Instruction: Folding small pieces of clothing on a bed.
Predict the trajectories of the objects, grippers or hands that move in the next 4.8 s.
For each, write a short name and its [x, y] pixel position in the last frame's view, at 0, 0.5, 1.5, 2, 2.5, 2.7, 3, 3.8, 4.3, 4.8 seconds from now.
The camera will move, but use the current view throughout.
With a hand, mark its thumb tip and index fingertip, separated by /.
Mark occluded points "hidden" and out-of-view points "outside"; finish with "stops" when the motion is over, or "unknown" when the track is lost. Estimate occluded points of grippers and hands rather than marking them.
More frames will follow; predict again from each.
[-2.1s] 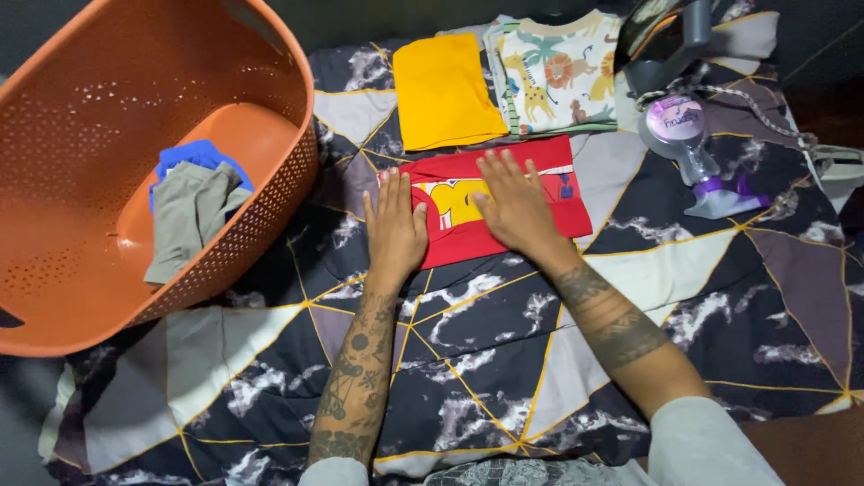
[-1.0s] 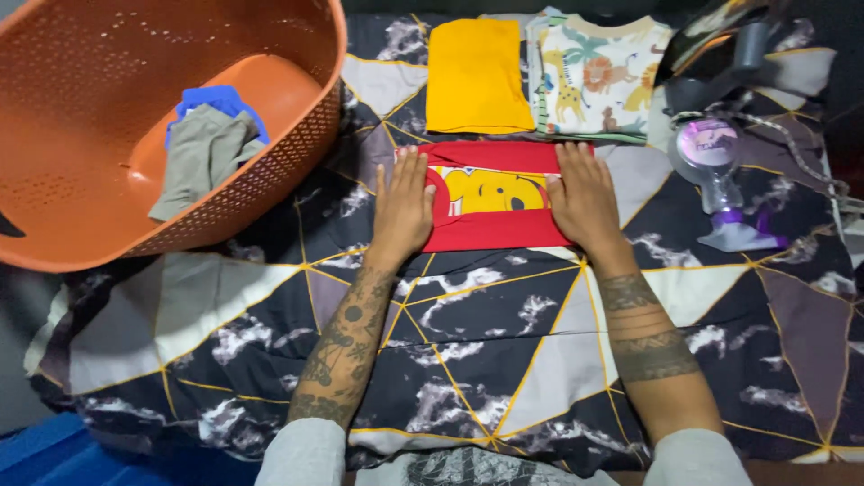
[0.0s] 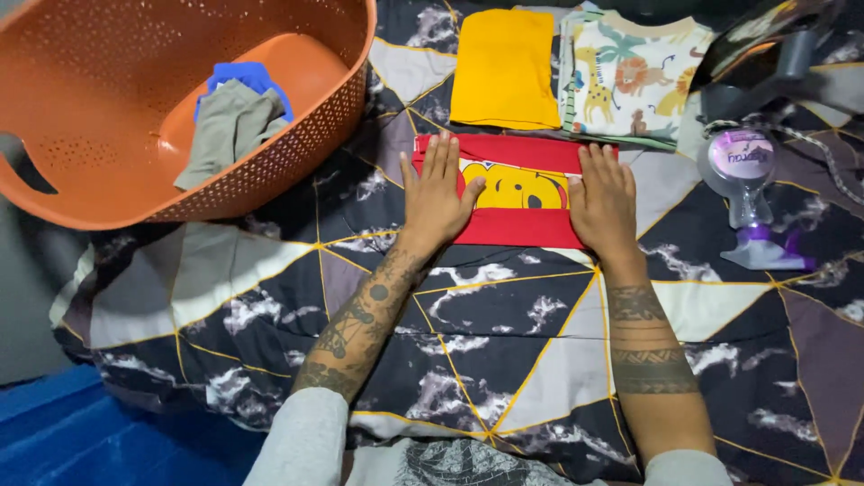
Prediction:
left hand: [482, 179]/[453, 137] [536, 191]/[521, 149] [496, 188]/[478, 145] [460, 179]/[454, 147] [448, 179]/[440, 145] [448, 180]/[441, 147] [445, 181]/[439, 147] [447, 180]/[442, 146] [453, 181]/[443, 145] [457, 179]/[445, 144]
right hand: [573, 181]/[584, 150] [574, 180]/[590, 145] [577, 186]/[588, 154] [499, 180]/[510, 148] [569, 186]/[599, 151] [529, 176]/[556, 143] [483, 188]/[500, 148] [476, 181]/[490, 146] [566, 175]/[597, 144] [533, 181]/[548, 144]

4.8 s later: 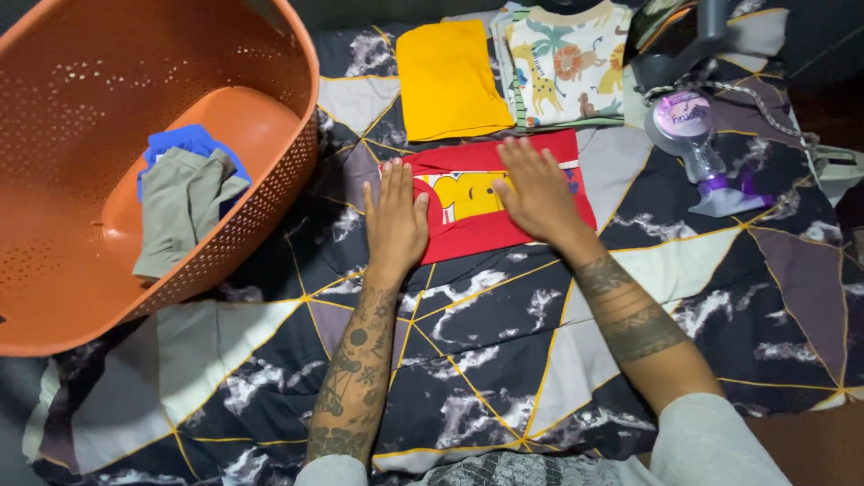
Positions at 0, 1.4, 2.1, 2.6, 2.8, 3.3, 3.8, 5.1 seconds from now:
left hand: [423, 197]/[404, 165] [501, 182]/[467, 147] [444, 192]/[405, 161] [512, 198]/[492, 157] [451, 200]/[425, 162] [431, 198]/[420, 167] [424, 205]/[412, 171] [424, 206]/[409, 171]
right hand: [498, 184]/[504, 145] [554, 170]/[561, 139] [542, 173]/[550, 141] [549, 170]/[556, 137] [546, 172]/[554, 140] [459, 190]/[465, 154] [541, 179]/[561, 143] [461, 197]/[470, 156]

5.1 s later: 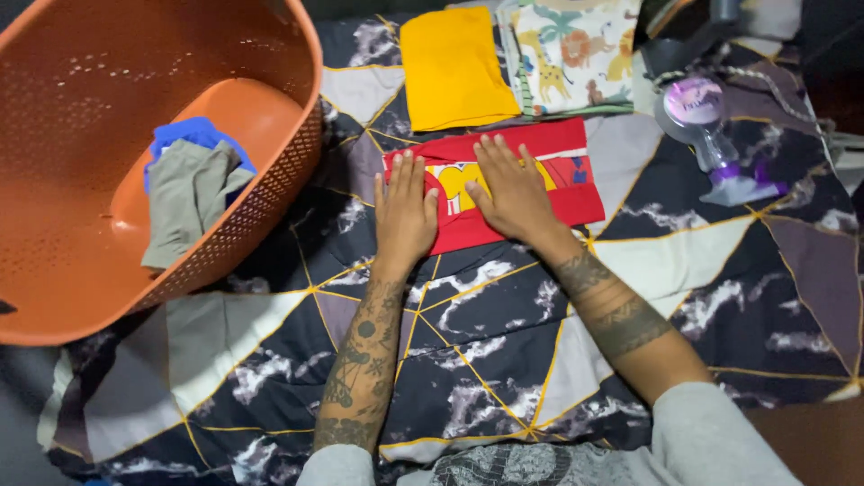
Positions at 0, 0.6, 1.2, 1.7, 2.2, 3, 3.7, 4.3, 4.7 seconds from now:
red cartoon-print child's shirt: [494, 185] [494, 185] [494, 185] [494, 185] [494, 185] [458, 201] [436, 198] [435, 194] [502, 174]
left hand: [434, 195]/[419, 160] [433, 194]/[416, 160] [449, 201]/[439, 168] [627, 231]/[600, 218] [594, 230]/[578, 212] [492, 223]/[476, 195] [405, 235]/[380, 225] [416, 221]/[404, 215] [449, 140]/[437, 126]
right hand: [471, 185]/[480, 144] [467, 186]/[480, 148] [583, 151]/[585, 128] [580, 140]/[581, 129] [564, 151]/[579, 142] [503, 131]/[510, 102] [392, 152]/[399, 144] [440, 158]/[450, 143] [545, 139]/[542, 134]

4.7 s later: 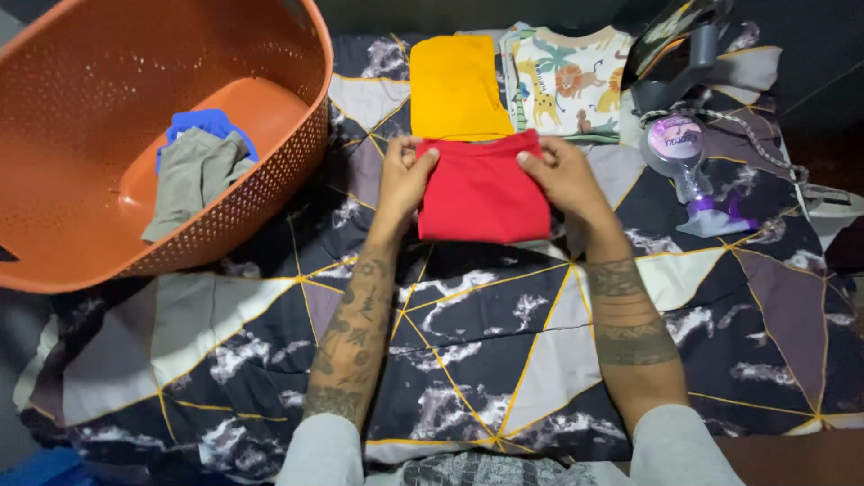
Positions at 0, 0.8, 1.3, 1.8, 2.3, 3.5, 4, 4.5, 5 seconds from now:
red cartoon-print child's shirt: [482, 189] [473, 199] [475, 197] [472, 202] [469, 209] stops
left hand: [434, 155]/[424, 143] [430, 175]/[428, 156] [418, 178]/[418, 167] [425, 184]/[411, 171] [453, 192]/[449, 172] [450, 208]/[427, 172] [436, 209]/[423, 176] stops
right hand: [521, 158]/[519, 153] [512, 164]/[515, 156] [526, 160]/[530, 148] [515, 168]/[531, 152] [489, 190]/[488, 170] [503, 198]/[515, 164] [470, 204]/[476, 170] [487, 180]/[486, 157] [504, 187]/[506, 156]

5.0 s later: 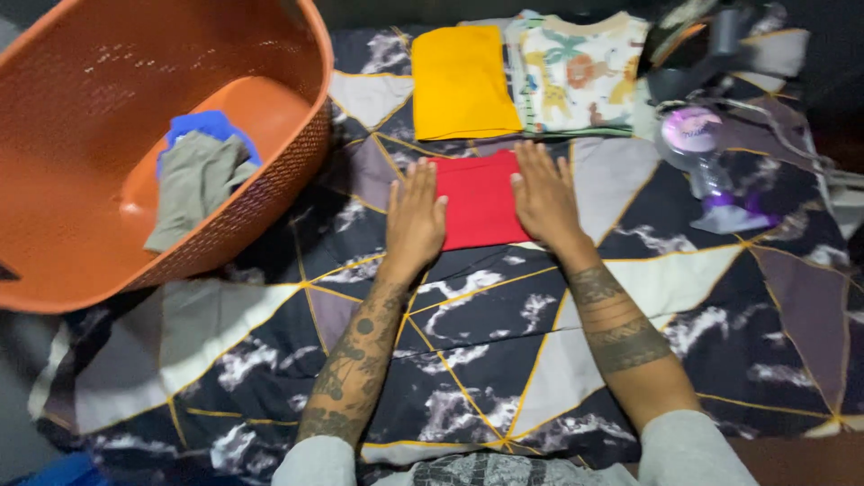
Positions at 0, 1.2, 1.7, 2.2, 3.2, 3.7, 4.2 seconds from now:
left hand: [445, 200]/[431, 165] [480, 191]/[476, 158] [441, 170]/[418, 146] [468, 209]/[452, 168] [447, 199]/[440, 162] [431, 189]/[425, 156] [434, 190]/[424, 159]
right hand: [515, 178]/[519, 145] [507, 185]/[517, 149] [509, 185]/[518, 151] [509, 187]/[515, 154] [512, 186]/[524, 151] [456, 185]/[460, 152] [508, 179]/[521, 149]

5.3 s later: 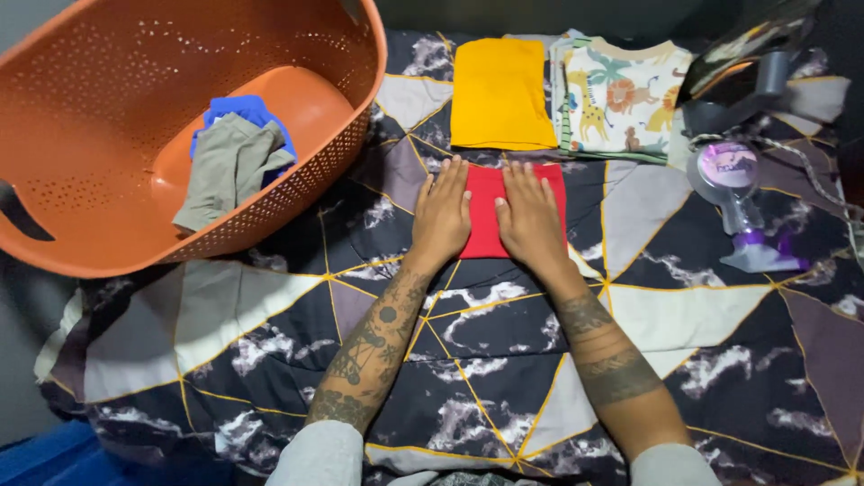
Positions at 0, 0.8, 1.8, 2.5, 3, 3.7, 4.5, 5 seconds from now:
red cartoon-print child's shirt: [499, 211] [499, 211] [499, 211] [517, 206] [530, 206] [513, 211] [505, 212] [505, 212]
left hand: [467, 193]/[463, 161] [470, 194]/[464, 160] [512, 219]/[502, 171] [469, 252]/[470, 236] [468, 162]/[477, 164] [459, 161]/[449, 157] [468, 197]/[461, 164] [461, 199]/[454, 167]
right hand: [500, 203]/[508, 168] [498, 194]/[507, 159] [552, 200]/[564, 165] [563, 259]/[552, 238] [581, 173]/[580, 166] [570, 163]/[591, 139] [560, 185]/[568, 163] [519, 197]/[528, 165]

